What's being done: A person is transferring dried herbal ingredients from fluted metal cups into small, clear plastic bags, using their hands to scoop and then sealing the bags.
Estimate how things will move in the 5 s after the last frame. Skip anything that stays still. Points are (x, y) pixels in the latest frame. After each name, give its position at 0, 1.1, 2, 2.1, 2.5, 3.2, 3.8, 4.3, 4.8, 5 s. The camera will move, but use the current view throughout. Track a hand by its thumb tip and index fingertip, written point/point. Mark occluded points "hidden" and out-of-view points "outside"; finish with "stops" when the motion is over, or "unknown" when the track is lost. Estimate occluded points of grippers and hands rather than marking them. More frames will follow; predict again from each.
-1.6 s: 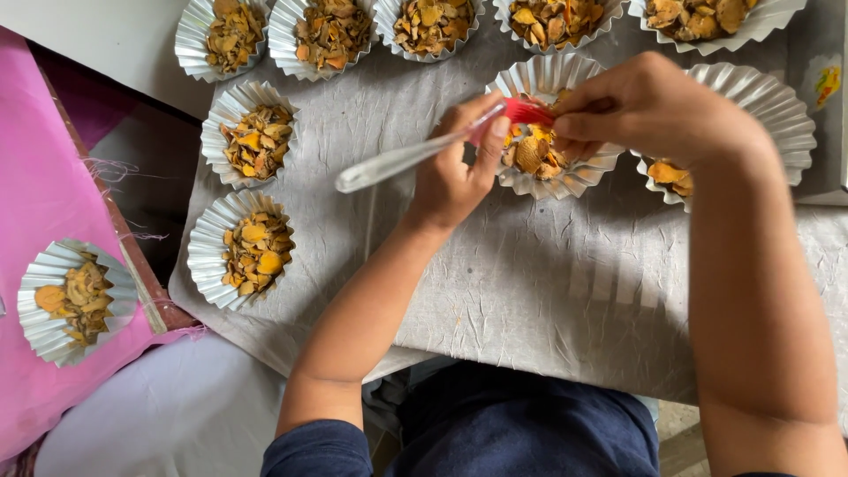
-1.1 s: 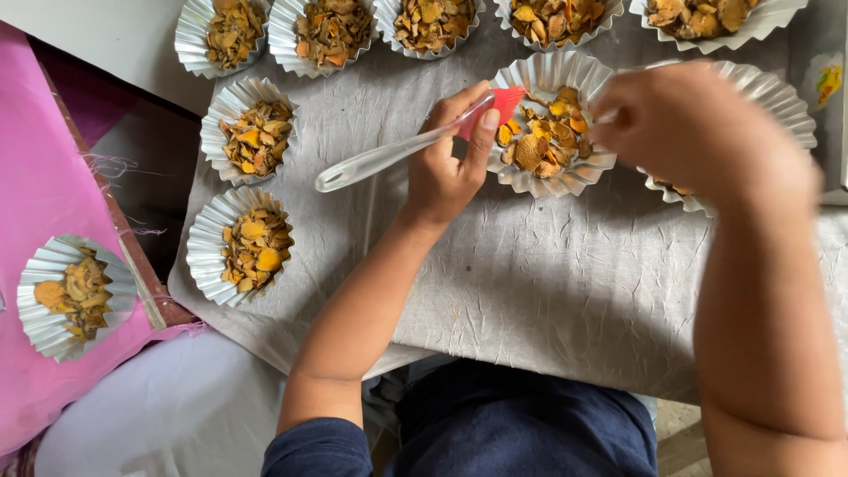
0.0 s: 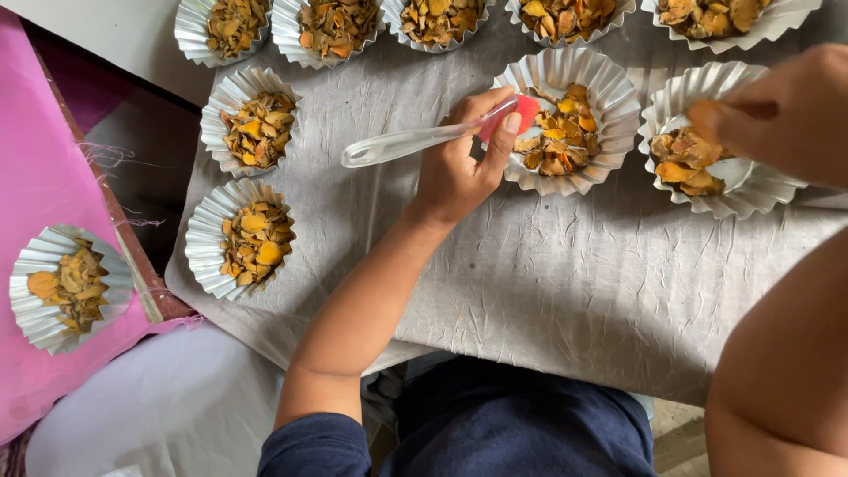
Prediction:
red silicone brush with clear handle: (440, 134) (427, 146) (437, 144) (429, 146) (442, 162) (452, 146) (441, 144) (454, 156) (447, 135) (441, 134)
left hand: (513, 127)/(510, 92) (509, 126)/(506, 96) (511, 126)/(504, 89) (508, 126)/(500, 90) (516, 137)/(511, 99) (518, 130)/(514, 92) (515, 129)/(511, 93) (532, 144)/(533, 108) (520, 127)/(517, 92) (515, 123)/(511, 89)
right hand: (696, 108)/(760, 161) (658, 93)/(659, 93) (575, 151)/(573, 154) (568, 135)/(560, 123) (554, 101)/(551, 102) (616, 132)/(626, 107) (555, 146)/(560, 146) (573, 127)/(568, 119) (672, 109)/(706, 76) (577, 140)/(579, 139)

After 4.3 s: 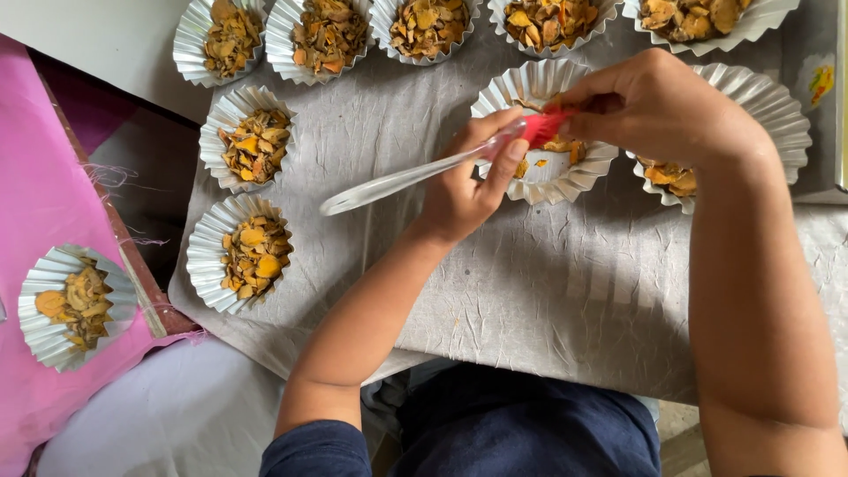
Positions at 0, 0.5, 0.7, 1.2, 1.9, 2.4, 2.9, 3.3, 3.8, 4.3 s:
red silicone brush with clear handle: (444, 164) (436, 143) (431, 143) (418, 160) (441, 142) (427, 157) (422, 150) (426, 150) (454, 169) (431, 151)
left hand: (519, 150)/(519, 115) (507, 134)/(503, 100) (502, 130)/(498, 97) (491, 133)/(478, 94) (509, 135)/(503, 101) (503, 135)/(497, 99) (491, 124)/(482, 90) (497, 125)/(488, 91) (520, 150)/(516, 111) (500, 127)/(492, 92)
right hand: (559, 132)/(556, 124) (659, 112)/(692, 78) (566, 145)/(569, 144) (537, 101)/(548, 105) (651, 100)/(656, 117) (578, 112)/(582, 120) (676, 109)/(711, 143) (594, 120)/(605, 153) (551, 126)/(556, 127) (654, 135)/(727, 151)

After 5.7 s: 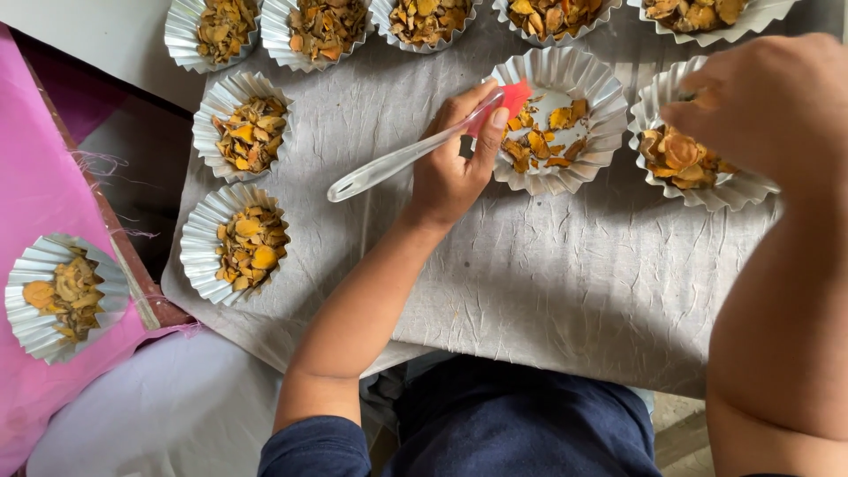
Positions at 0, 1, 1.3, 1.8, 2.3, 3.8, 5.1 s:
red silicone brush with clear handle: (429, 143) (423, 127) (428, 133) (421, 137) (422, 128) (445, 130) (425, 171)
dried turmeric slice: hidden hidden hidden (551, 104) (660, 95) hidden hidden
left hand: (502, 122)/(492, 85) (496, 118)/(488, 89) (502, 122)/(493, 88) (497, 119)/(487, 83) (496, 113)/(487, 79) (510, 127)/(508, 93) (494, 129)/(486, 92)
right hand: (661, 103)/(681, 90) (638, 100)/(647, 102) (702, 92)/(707, 122) (554, 102)/(559, 111) (653, 80)/(667, 81) (643, 76)/(667, 77) (569, 97)/(568, 98)

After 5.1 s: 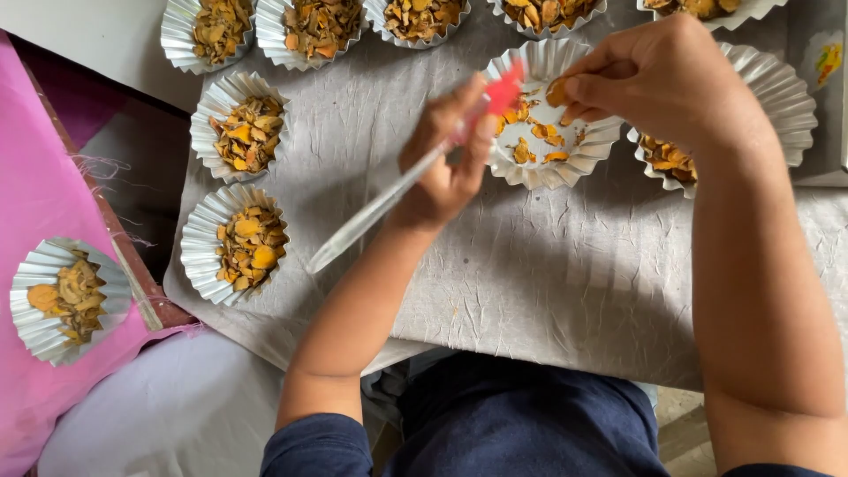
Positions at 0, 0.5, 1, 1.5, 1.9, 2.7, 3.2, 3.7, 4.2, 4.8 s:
red silicone brush with clear handle: (419, 168) (428, 143) (429, 139) (425, 124) (409, 128) (410, 126) (423, 120) (421, 125) (406, 125) (433, 139)
dried turmeric slice: (570, 108) (570, 108) (588, 93) (606, 77) hidden hidden hidden hidden hidden hidden
left hand: (488, 124)/(479, 86) (493, 112)/(484, 73) (495, 112)/(488, 73) (494, 108)/(488, 73) (479, 100)/(469, 61) (480, 100)/(469, 63) (497, 113)/(493, 84) (494, 113)/(487, 78) (480, 102)/(468, 69) (504, 122)/(499, 87)
right hand: (564, 89)/(564, 90) (677, 92)/(710, 100) (568, 111)/(595, 136) (626, 58)/(632, 68) (576, 72)/(577, 73) (515, 111)/(531, 104) (567, 67)/(563, 69) (686, 94)/(726, 99) (486, 134)/(530, 136) (544, 96)/(537, 88)

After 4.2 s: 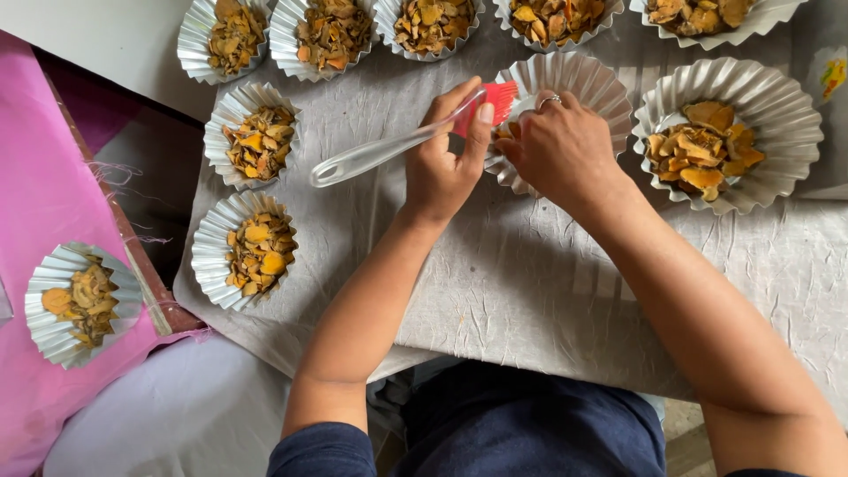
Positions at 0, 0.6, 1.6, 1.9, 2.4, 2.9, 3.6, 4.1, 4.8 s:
red silicone brush with clear handle: (415, 136) (441, 150) (439, 153) (436, 152) (451, 158) (444, 146) (432, 143) (460, 147) (437, 135)
left hand: (488, 114)/(477, 82) (511, 134)/(507, 100) (509, 131)/(500, 95) (507, 129)/(499, 93) (525, 147)/(523, 108) (514, 132)/(510, 97) (504, 125)/(497, 89) (525, 140)/(525, 107) (507, 117)/(499, 82)
right hand: (493, 145)/(536, 147) (551, 110)/(543, 102) (657, 104)/(660, 98) (528, 151)/(563, 146) (565, 111)/(566, 96) (696, 97)/(719, 91) (539, 156)/(555, 158) (584, 109)/(594, 113) (566, 155)/(577, 161)

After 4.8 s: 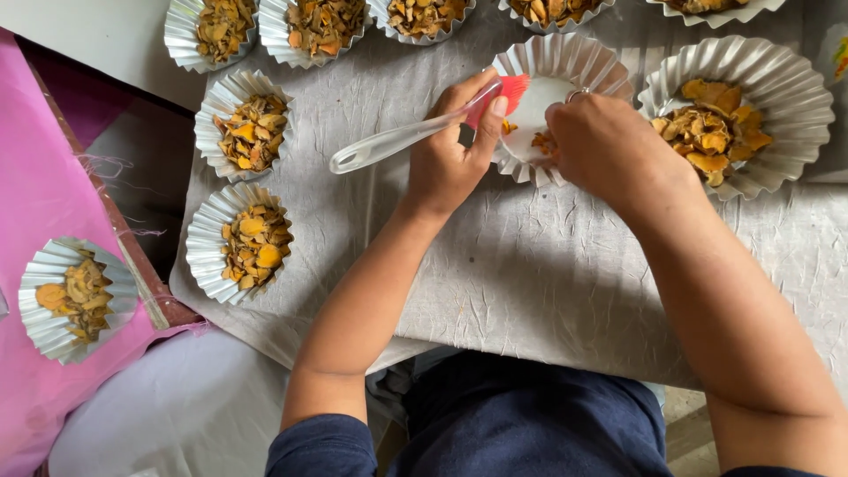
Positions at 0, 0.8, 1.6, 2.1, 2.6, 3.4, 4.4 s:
red silicone brush with clear handle: (429, 127) (424, 122) (452, 144) (435, 139) (409, 124) (412, 121) (432, 130)
left hand: (502, 108)/(493, 71) (495, 105)/(485, 68) (519, 126)/(516, 89) (507, 116)/(499, 79) (479, 93)/(468, 59) (483, 94)/(470, 62) (499, 113)/(493, 76)
right hand: (563, 147)/(575, 153) (539, 133)/(557, 151) (569, 98)/(562, 97) (741, 76)/(751, 80) (561, 129)/(495, 126) (543, 126)/(544, 145) (567, 81)/(568, 74)

